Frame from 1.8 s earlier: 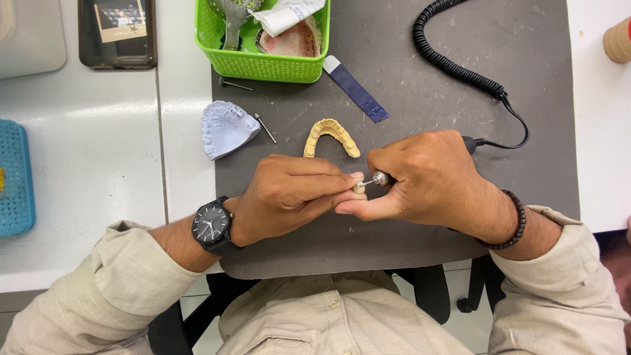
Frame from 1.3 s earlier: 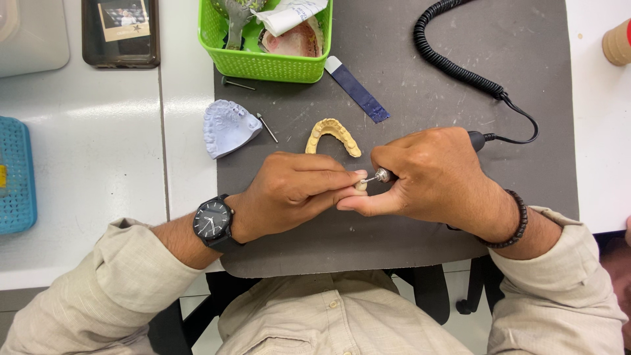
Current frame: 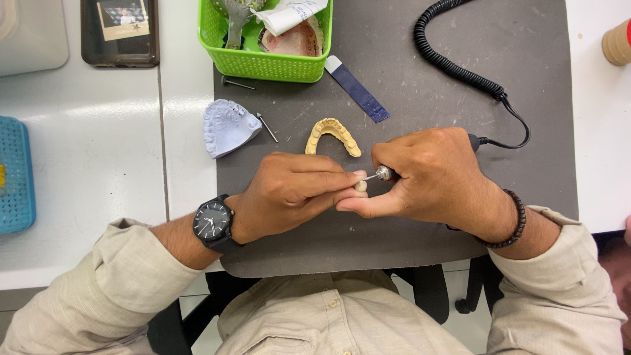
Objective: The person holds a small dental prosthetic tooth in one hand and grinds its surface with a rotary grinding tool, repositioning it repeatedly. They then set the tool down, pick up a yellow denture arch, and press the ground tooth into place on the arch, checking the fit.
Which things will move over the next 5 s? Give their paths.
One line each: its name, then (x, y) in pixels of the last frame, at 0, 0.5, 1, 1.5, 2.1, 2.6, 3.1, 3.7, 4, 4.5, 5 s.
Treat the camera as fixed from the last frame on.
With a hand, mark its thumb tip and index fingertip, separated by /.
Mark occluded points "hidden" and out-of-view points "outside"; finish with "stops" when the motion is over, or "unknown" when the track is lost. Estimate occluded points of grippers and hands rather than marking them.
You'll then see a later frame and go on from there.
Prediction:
small ivory prosthetic tooth: (360, 185) (360, 185) (360, 185) (359, 184) (359, 183) (345, 154) (355, 165) (363, 191) stops
rotary grinding tool with black coiled cord: (386, 173) (385, 175) (384, 175) (383, 175) (383, 175) (399, 154) (397, 161) (389, 182) stops
left hand: (349, 196)/(359, 176) (349, 194)/(358, 176) (350, 194)/(358, 176) (350, 194)/(355, 177) (351, 194)/(353, 178) (344, 169)/(340, 154) (347, 179)/(351, 160) (348, 204)/(364, 182) stops
right hand: (344, 208)/(399, 179) (343, 206)/(400, 185) (343, 206)/(395, 182) (341, 205)/(400, 184) (342, 205)/(391, 182) (363, 160)/(370, 150) (367, 170)/(377, 159) (347, 209)/(407, 181) (346, 209)/(406, 182) (347, 207)/(406, 181) (347, 207)/(401, 179)

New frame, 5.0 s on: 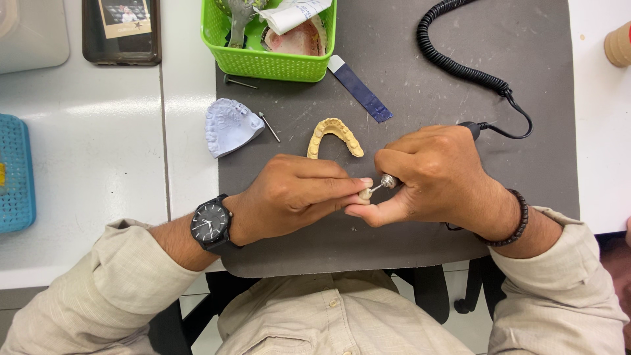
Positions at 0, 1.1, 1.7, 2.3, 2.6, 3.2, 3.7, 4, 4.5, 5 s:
rotary grinding tool with black coiled cord: (390, 180) (406, 181) (392, 180) (393, 179) (392, 183) stops

